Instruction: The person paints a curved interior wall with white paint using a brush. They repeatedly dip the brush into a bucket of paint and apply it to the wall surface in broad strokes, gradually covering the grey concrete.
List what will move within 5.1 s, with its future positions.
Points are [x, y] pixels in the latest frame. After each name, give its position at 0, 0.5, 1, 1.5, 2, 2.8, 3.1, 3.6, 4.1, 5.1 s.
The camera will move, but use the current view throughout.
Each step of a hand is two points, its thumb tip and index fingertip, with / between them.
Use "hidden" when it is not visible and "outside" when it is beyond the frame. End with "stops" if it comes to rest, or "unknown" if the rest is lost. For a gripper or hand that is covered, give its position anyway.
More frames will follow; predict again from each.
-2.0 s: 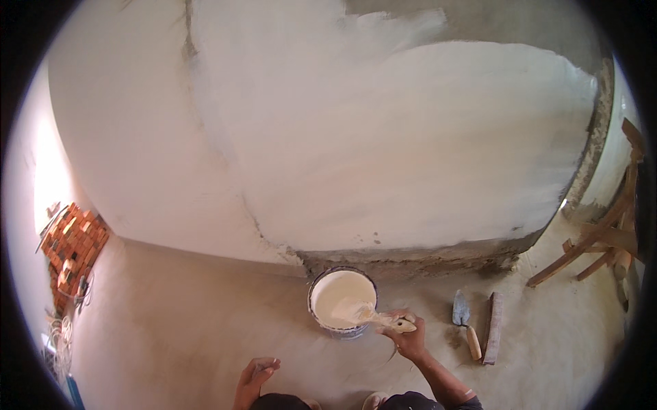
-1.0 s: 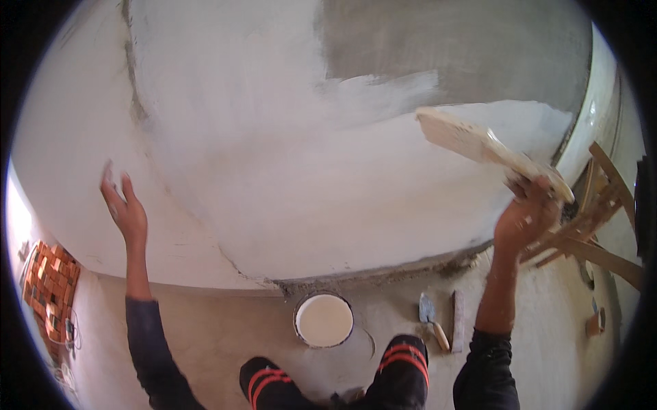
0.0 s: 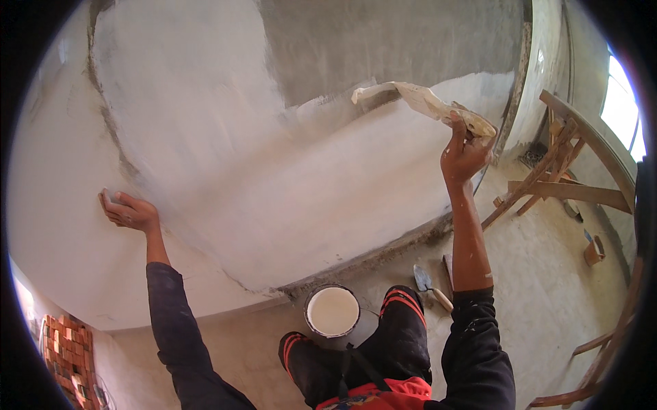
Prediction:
wide paintbrush with wooden handle: [433, 106] [402, 118] [458, 101] [435, 106] [377, 140] [462, 92] [429, 108] [370, 140] [450, 97] [363, 151]
right hand: [456, 114]/[471, 114] [419, 126]/[433, 124] [469, 104]/[482, 109] [439, 118]/[454, 120] [387, 148]/[405, 142] [467, 94]/[486, 99] [433, 115]/[452, 113] [379, 150]/[399, 140] [459, 99]/[480, 99] [368, 161]/[387, 151]

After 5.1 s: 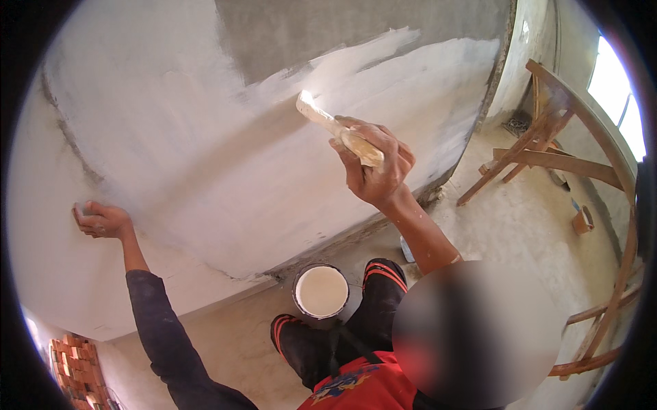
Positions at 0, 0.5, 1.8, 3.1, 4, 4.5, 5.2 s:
wide paintbrush with wooden handle: [335, 126] [368, 103] [425, 76] [434, 47] [421, 60] [447, 54] [371, 113]
right hand: [342, 136]/[362, 124] [380, 110]/[402, 101] [431, 76]/[456, 74] [444, 48]/[465, 47] [430, 68]/[441, 60] [458, 52]/[473, 50] [386, 131]/[382, 129]

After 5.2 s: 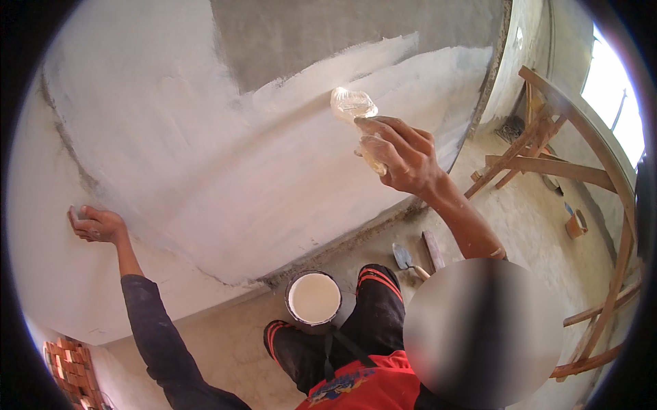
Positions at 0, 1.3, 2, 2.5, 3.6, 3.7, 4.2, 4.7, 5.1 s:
wide paintbrush with wooden handle: [361, 121] [316, 143] [380, 98] [308, 132] [409, 89] [398, 95] [457, 52] [405, 68] [286, 125]
right hand: [377, 139]/[373, 137] [337, 170]/[331, 163] [383, 117]/[393, 106] [322, 141]/[338, 124] [415, 109]/[411, 102] [409, 115]/[404, 110] [467, 56]/[481, 49] [409, 74]/[424, 67] [293, 137]/[306, 120]

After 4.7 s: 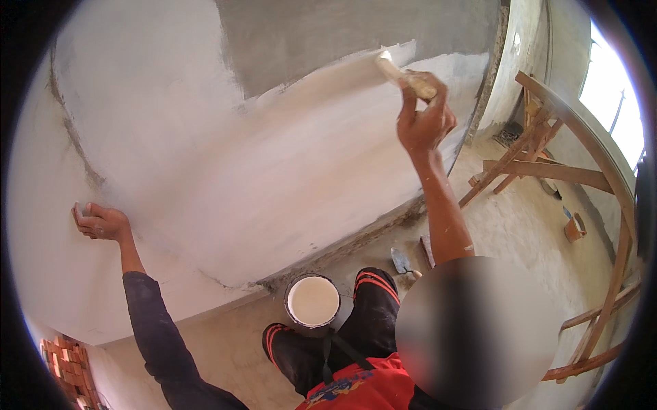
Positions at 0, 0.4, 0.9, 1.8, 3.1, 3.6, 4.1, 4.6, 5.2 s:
wide paintbrush with wooden handle: [400, 76] [288, 129] [396, 67] [310, 82] [425, 65] [287, 136] [310, 137] [314, 159] [404, 104]
right hand: [404, 82]/[418, 75] [295, 141]/[307, 124] [405, 64]/[429, 57] [321, 69]/[352, 53] [428, 58]/[461, 58] [291, 147]/[312, 131] [340, 138]/[351, 130] [327, 166]/[349, 152] [412, 106]/[437, 108]

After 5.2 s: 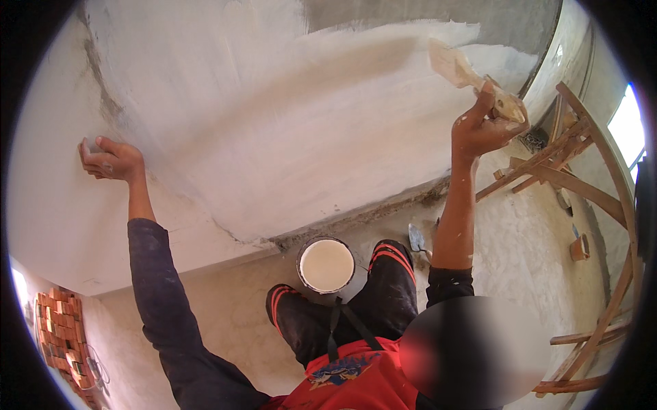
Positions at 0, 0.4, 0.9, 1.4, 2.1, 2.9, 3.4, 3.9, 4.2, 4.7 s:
wide paintbrush with wooden handle: [474, 80] [372, 101] [342, 101] [381, 130] [486, 79] [343, 240] [327, 268] [341, 274] stops
right hand: [483, 84]/[503, 92] [363, 117]/[386, 108] [332, 131]/[350, 122] [384, 149]/[395, 144] [493, 82]/[512, 87] [340, 243]/[346, 232] [324, 269]/[328, 261] [343, 277]/[349, 271] stops

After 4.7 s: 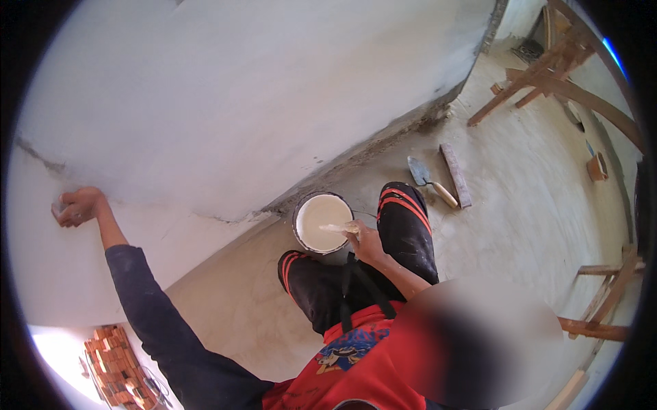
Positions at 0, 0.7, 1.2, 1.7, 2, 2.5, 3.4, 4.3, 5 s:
wide paintbrush with wooden handle: [341, 228] [346, 227] [346, 222] [344, 221] [343, 222] [340, 217] [349, 215] [376, 134] outside
right hand: [346, 233]/[350, 227] [350, 229]/[354, 223] [352, 225]/[356, 217] [349, 223]/[355, 215] [346, 225]/[351, 216] [345, 223]/[351, 214] [366, 201]/[369, 201] [423, 103]/[416, 104] unknown

